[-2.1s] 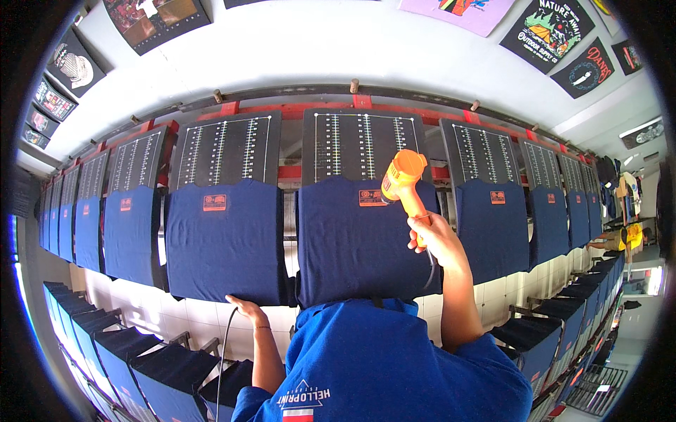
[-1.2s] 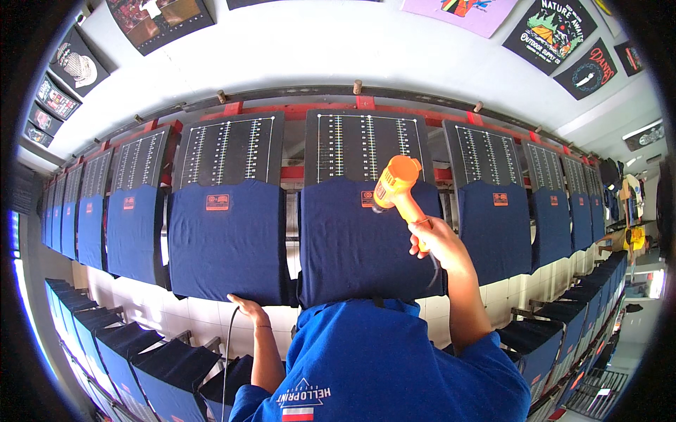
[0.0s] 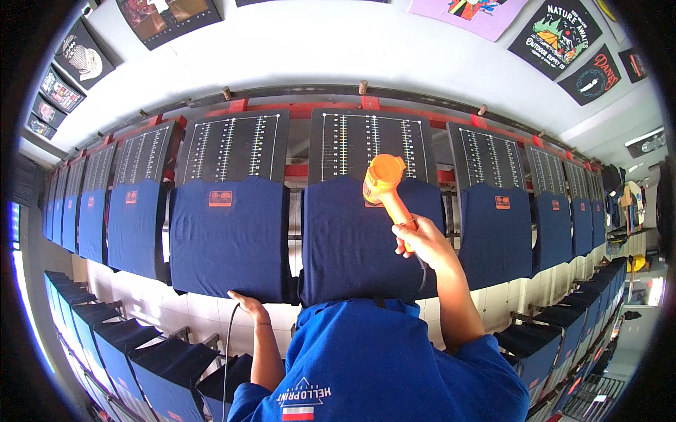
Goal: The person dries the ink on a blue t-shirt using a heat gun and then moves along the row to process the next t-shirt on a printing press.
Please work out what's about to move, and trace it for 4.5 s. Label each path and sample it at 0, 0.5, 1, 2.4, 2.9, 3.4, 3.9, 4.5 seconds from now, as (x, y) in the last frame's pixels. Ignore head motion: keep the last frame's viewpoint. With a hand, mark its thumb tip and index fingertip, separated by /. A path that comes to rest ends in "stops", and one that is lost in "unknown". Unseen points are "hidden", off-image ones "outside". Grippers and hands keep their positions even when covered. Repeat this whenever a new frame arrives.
orange heat gun with power cord: (387, 188) (387, 181) (401, 179) (535, 188) stops
right hand: (396, 226)/(397, 229) (395, 216)/(396, 221) (405, 215)/(405, 219) (542, 211)/(538, 217) stops

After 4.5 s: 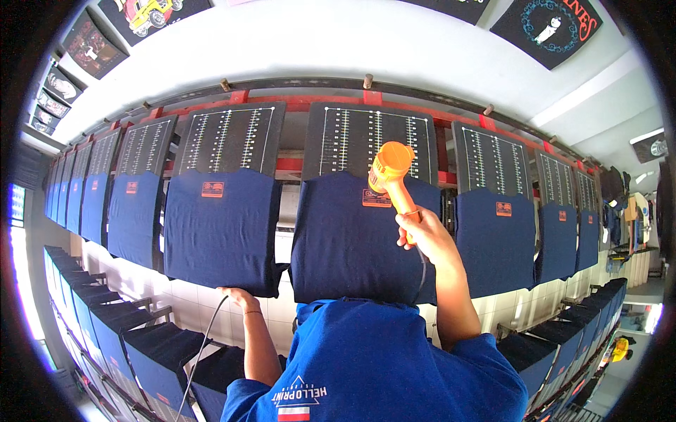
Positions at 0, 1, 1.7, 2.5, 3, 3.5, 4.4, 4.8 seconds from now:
orange heat gun with power cord: (392, 176) (407, 180) (413, 189) (404, 188) (393, 186) (381, 189) (386, 170) (435, 208)
right hand: (399, 215)/(399, 221) (417, 215)/(417, 220) (424, 227)/(424, 230) (412, 227)/(412, 231) (402, 226)/(402, 231) (394, 229)/(395, 231) (388, 214)/(388, 217) (446, 249)/(442, 253)

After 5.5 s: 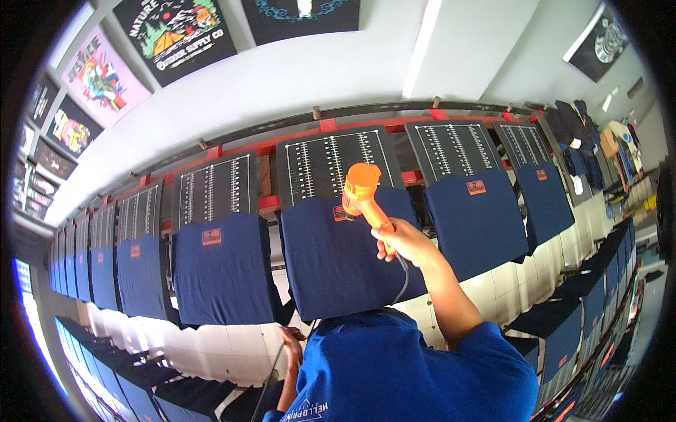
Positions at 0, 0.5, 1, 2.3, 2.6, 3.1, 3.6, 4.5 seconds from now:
orange heat gun with power cord: (363, 196) (336, 189) (336, 187) (342, 189) (355, 183) (363, 184) (366, 195) (341, 199)
left hand: (274, 330)/(293, 333) (232, 344)/(249, 339) (224, 323)/(233, 318) unknown
right hand: (372, 232)/(376, 238) (354, 217)/(359, 223) (356, 214)/(361, 221) (361, 217)/(366, 222) (368, 214)/(373, 219) (375, 216)/(379, 221) (383, 224)/(387, 228) (360, 228)/(364, 232)

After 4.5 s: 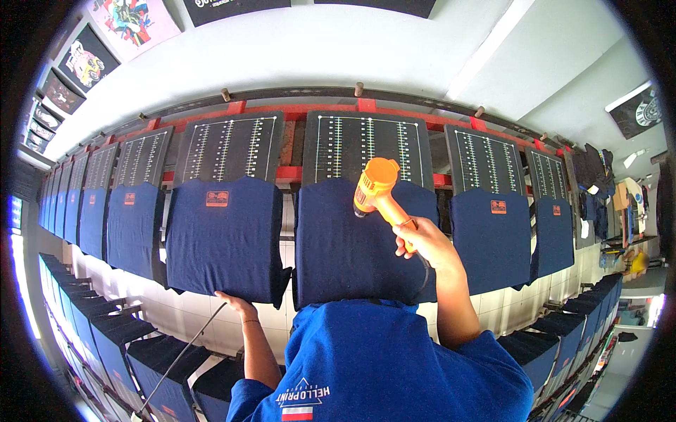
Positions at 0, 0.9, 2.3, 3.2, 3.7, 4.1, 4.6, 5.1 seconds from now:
orange heat gun with power cord: (379, 192) (377, 182) (528, 191) (528, 190) (530, 193) (531, 193) (536, 194) (536, 203)
left hand: (215, 292)/(223, 284) (212, 299)/(218, 289) (378, 301)/(368, 298) stops
right hand: (394, 228)/(394, 232) (391, 222)/(393, 226) (534, 215)/(528, 218) (535, 218)/(529, 221) (536, 220)/(531, 222) (537, 221)/(533, 222) (540, 220)/(535, 221) (543, 227)/(538, 229)

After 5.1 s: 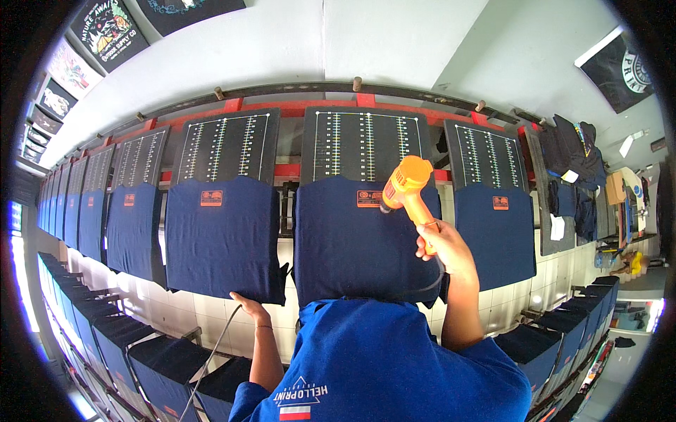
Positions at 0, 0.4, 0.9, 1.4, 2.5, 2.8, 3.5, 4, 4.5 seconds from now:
orange heat gun with power cord: (408, 190) (407, 192) (392, 190) (381, 188) (375, 173) (412, 199) (535, 196) (528, 187) (528, 190)
right hand: (419, 227)/(418, 230) (414, 232)/(412, 233) (405, 230)/(404, 232) (395, 228)/(395, 231) (388, 204)/(389, 209) (432, 236)/(428, 238) (539, 222)/(534, 226) (533, 210)/(527, 214) (536, 215)/(530, 220)

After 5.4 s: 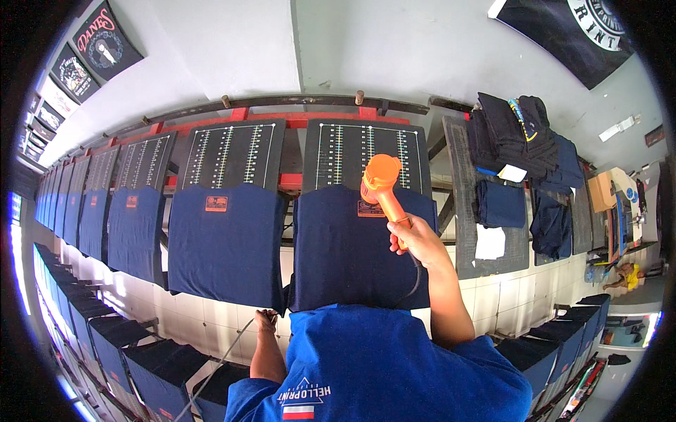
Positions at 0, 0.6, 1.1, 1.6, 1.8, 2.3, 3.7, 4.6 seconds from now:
orange heat gun with power cord: (381, 186) (395, 188) (404, 189) (399, 197) (403, 200) (401, 201) (375, 195) (312, 273)
left hand: (258, 310)/(265, 310) (259, 312)/(267, 314) (258, 308)/(265, 310) (257, 311)/(265, 313) (257, 310)/(265, 313) (258, 310)/(266, 312) (262, 311)/(270, 312) outside
right hand: (392, 224)/(392, 228) (404, 223)/(404, 227) (408, 225)/(408, 229) (410, 231)/(410, 235) (411, 236)/(411, 240) (411, 237)/(410, 241) (391, 230)/(390, 231) (363, 284)/(328, 284)

